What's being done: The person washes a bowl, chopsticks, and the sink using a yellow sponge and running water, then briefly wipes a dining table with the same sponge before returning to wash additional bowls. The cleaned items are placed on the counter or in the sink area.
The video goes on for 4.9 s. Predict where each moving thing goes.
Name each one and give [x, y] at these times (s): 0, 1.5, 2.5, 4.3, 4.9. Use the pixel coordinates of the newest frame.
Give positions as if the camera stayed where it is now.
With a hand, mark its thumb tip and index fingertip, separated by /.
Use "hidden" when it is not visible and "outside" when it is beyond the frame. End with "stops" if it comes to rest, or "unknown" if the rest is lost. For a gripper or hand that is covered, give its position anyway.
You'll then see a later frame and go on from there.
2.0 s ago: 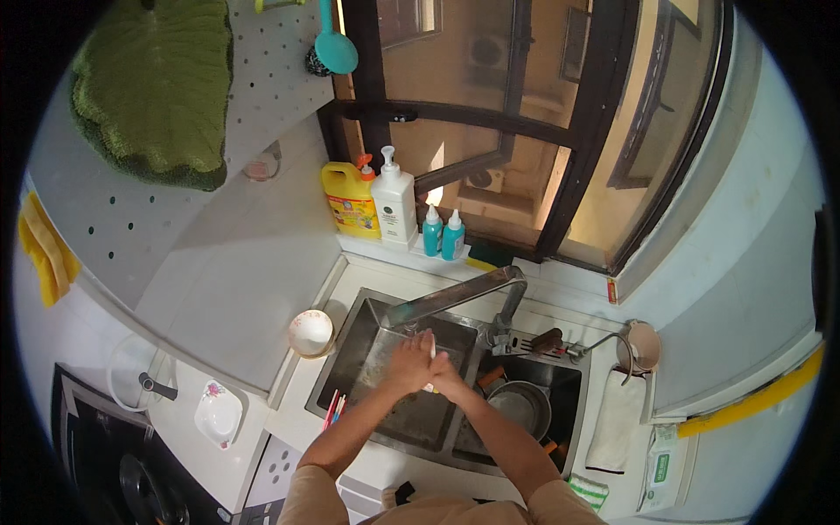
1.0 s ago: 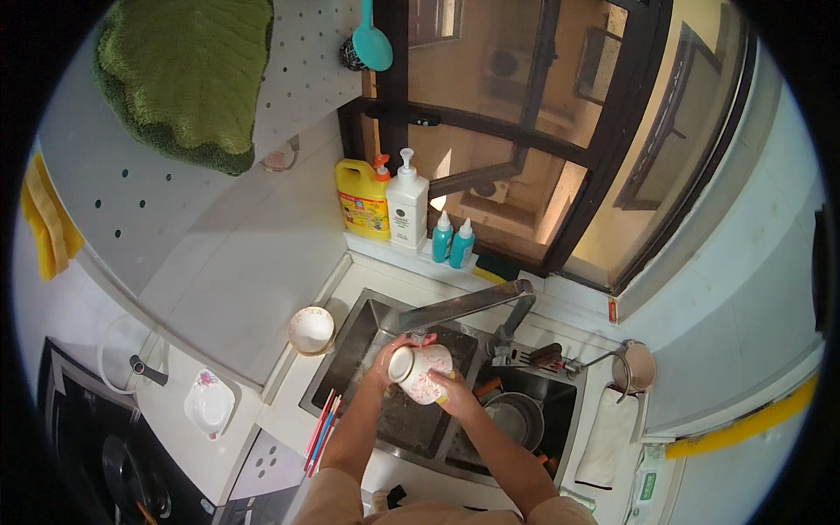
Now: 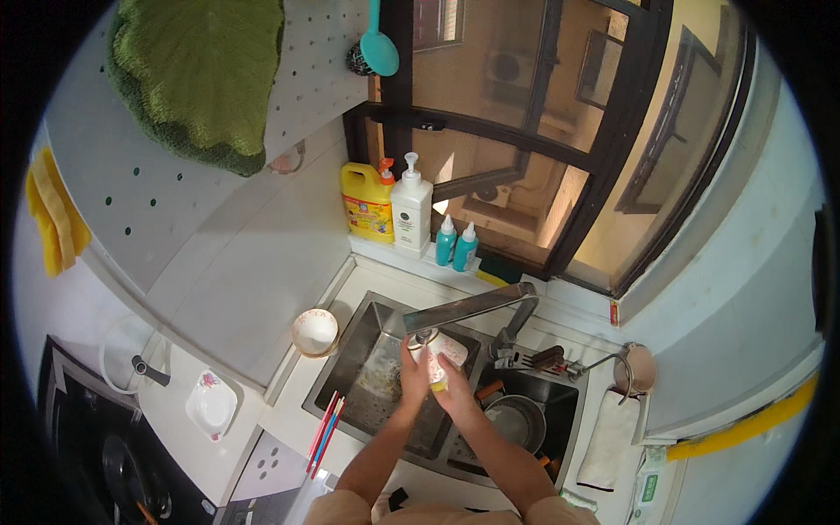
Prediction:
yellow sponge with green scouring side: [440, 385] [404, 373] [408, 374] stops
left hand: [415, 345]/[409, 336] [400, 354]/[398, 341] [411, 351]/[394, 333] stops
right hand: [439, 357]/[435, 349] [405, 376]/[402, 354] [409, 375]/[406, 354] [407, 381]/[401, 361] [411, 382]/[406, 368]

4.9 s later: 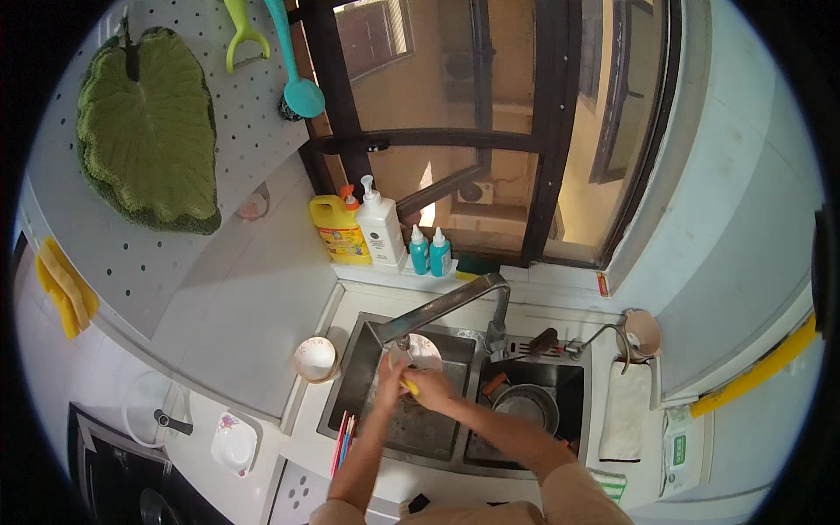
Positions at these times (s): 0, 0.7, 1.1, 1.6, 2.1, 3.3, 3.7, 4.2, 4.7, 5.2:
white bowl with pink floral pattern: [419, 356] [417, 359] [416, 386] [393, 372] [312, 354] stops
yellow sponge with green scouring side: [411, 385] [415, 386] [415, 372] [434, 404] [365, 386] [411, 407] [422, 413] [407, 390] [419, 356] [413, 365]
bunch of red, pink and blue chopsticks: [343, 444] [343, 444] [343, 444] [343, 444] [343, 444] [340, 442] [343, 437] [412, 410] [421, 399] [413, 399]
left hand: [403, 361]/[397, 349] [403, 363]/[394, 351] [403, 373]/[405, 364] [396, 387]/[388, 356] [301, 366]/[305, 364] [347, 460]/[341, 455] [354, 452]/[350, 449] [419, 407]/[424, 415] [429, 403]/[432, 409] [427, 404]/[430, 410]
right hand: [412, 389]/[405, 376] [421, 391]/[404, 377] [440, 388]/[428, 382] [446, 414]/[428, 411] [379, 395]/[356, 362] [410, 408]/[405, 386] [423, 414]/[417, 394] [417, 403]/[404, 386] [425, 374]/[413, 357] [423, 374]/[413, 357]

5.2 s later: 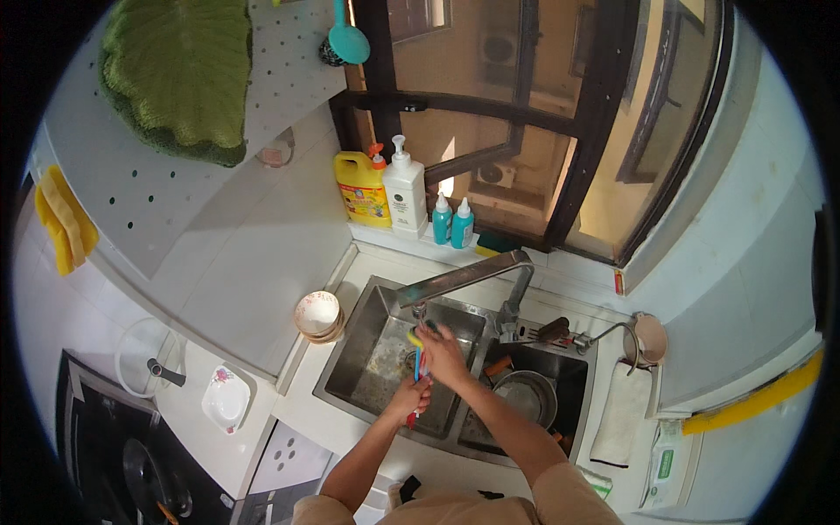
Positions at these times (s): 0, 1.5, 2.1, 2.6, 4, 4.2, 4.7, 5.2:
yellow sponge with green scouring side: [420, 336] [419, 335] [448, 334] [430, 350] [430, 331] [431, 328] [433, 320] [431, 359]
bunch of red, pink and blue chopsticks: [419, 371] [412, 373] [396, 354] [421, 379] [417, 370] stops
left hand: [429, 378]/[431, 385] [426, 371]/[426, 384] [408, 375]/[402, 376] [421, 370]/[424, 372] [421, 362]/[424, 366] [420, 367]/[424, 371] [423, 380]/[425, 395] [430, 385]/[431, 376]
right hand: [430, 347]/[421, 328] [420, 338]/[422, 340] [453, 335]/[445, 330] [429, 349]/[428, 346] [418, 345]/[418, 342] [420, 343]/[418, 335] [433, 310]/[433, 313] [415, 363]/[415, 357]

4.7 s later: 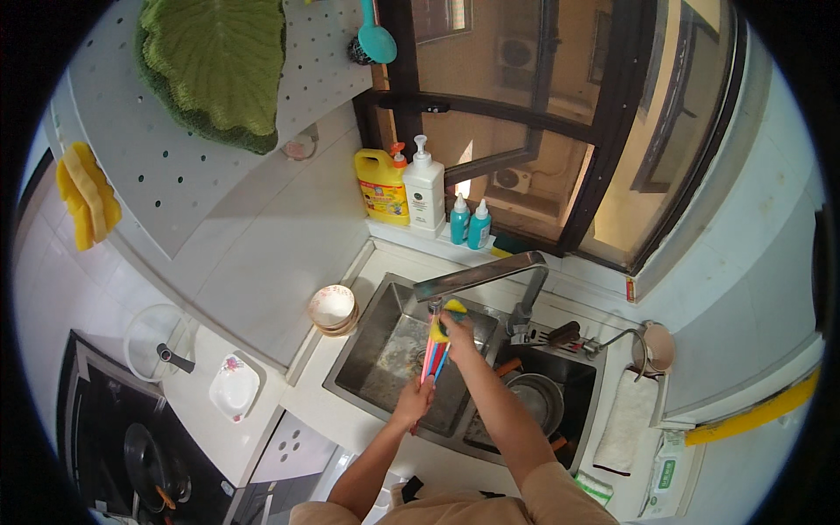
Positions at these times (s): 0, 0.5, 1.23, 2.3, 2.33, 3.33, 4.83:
yellow sponge with green scouring side: [448, 318] [443, 356] [443, 341] [436, 352] [434, 352] [448, 390] [427, 364]
bunch of red, pink and blue chopsticks: [432, 364] [431, 361] [445, 355] [415, 333] [415, 332] [316, 382] [317, 377]
left hand: [434, 376]/[435, 391] [440, 381]/[442, 373] [436, 328]/[444, 331] [396, 301]/[402, 321] [399, 299]/[404, 320] [346, 371]/[338, 364] [354, 420]/[347, 407]
right hand: [448, 308]/[448, 310] [428, 359]/[428, 353] [440, 356]/[442, 338] [445, 370]/[448, 342] [442, 371]/[445, 343] [443, 409]/[448, 382] [422, 377]/[418, 371]

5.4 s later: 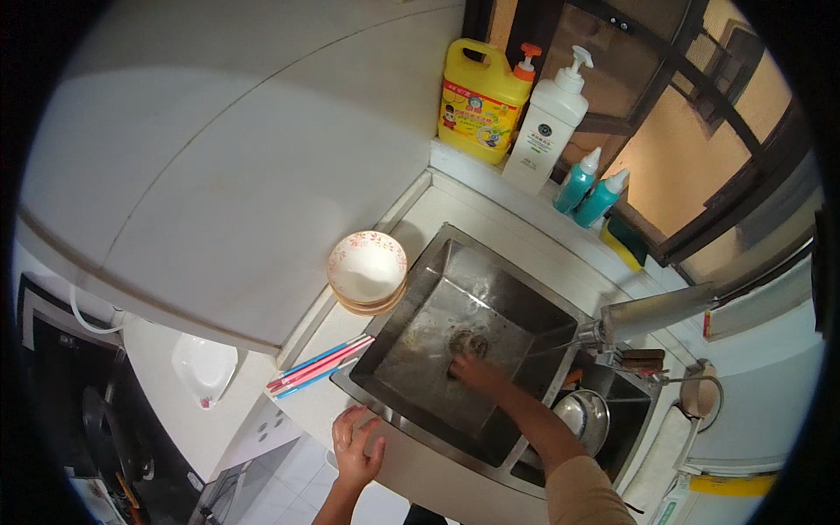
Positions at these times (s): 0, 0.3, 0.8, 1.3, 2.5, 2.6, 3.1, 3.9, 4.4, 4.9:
yellow sponge with green scouring side: [457, 370] [508, 380] [499, 348] [461, 337] [462, 342] [455, 316] [442, 289] [454, 347] hidden hidden
left hand: [383, 439]/[380, 422] [409, 440]/[412, 424] [429, 417]/[431, 403] [443, 371]/[440, 357] [434, 395]/[437, 384] [430, 395]/[433, 382] [427, 406]/[429, 392] [427, 416]/[430, 403] stops
right hand: [463, 380]/[453, 370] [483, 391]/[480, 379] [491, 352]/[498, 339] [467, 344]/[467, 328] [469, 346]/[458, 330] [463, 324]/[459, 304] [444, 299]/[444, 287] [431, 356]/[434, 356] [435, 366]/[430, 358] [426, 361]/[423, 357]

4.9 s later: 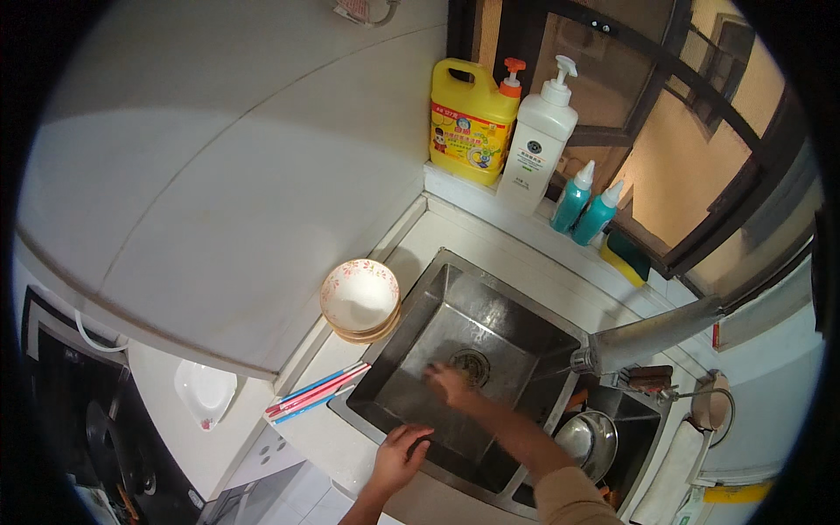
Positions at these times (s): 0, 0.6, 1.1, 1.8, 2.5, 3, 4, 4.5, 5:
yellow sponge with green scouring side: hidden [441, 327] [486, 369] [474, 390] [508, 365] [501, 369] [514, 363] [521, 361] [521, 357]
left hand: [429, 444]/[430, 431] [436, 452]/[440, 440] [439, 457]/[443, 445] [440, 457]/[444, 445] [507, 364]/[499, 336] [490, 346]/[516, 348] [508, 334]/[526, 342] [507, 343]/[510, 331] [507, 334]/[518, 337]
right hand: [429, 387]/[427, 382] [446, 336]/[440, 329] [488, 371]/[493, 362] [480, 379]/[476, 377] [515, 345]/[505, 339] [512, 339]/[494, 340] [519, 359]/[518, 343] [532, 362]/[531, 347] [522, 372]/[529, 357]

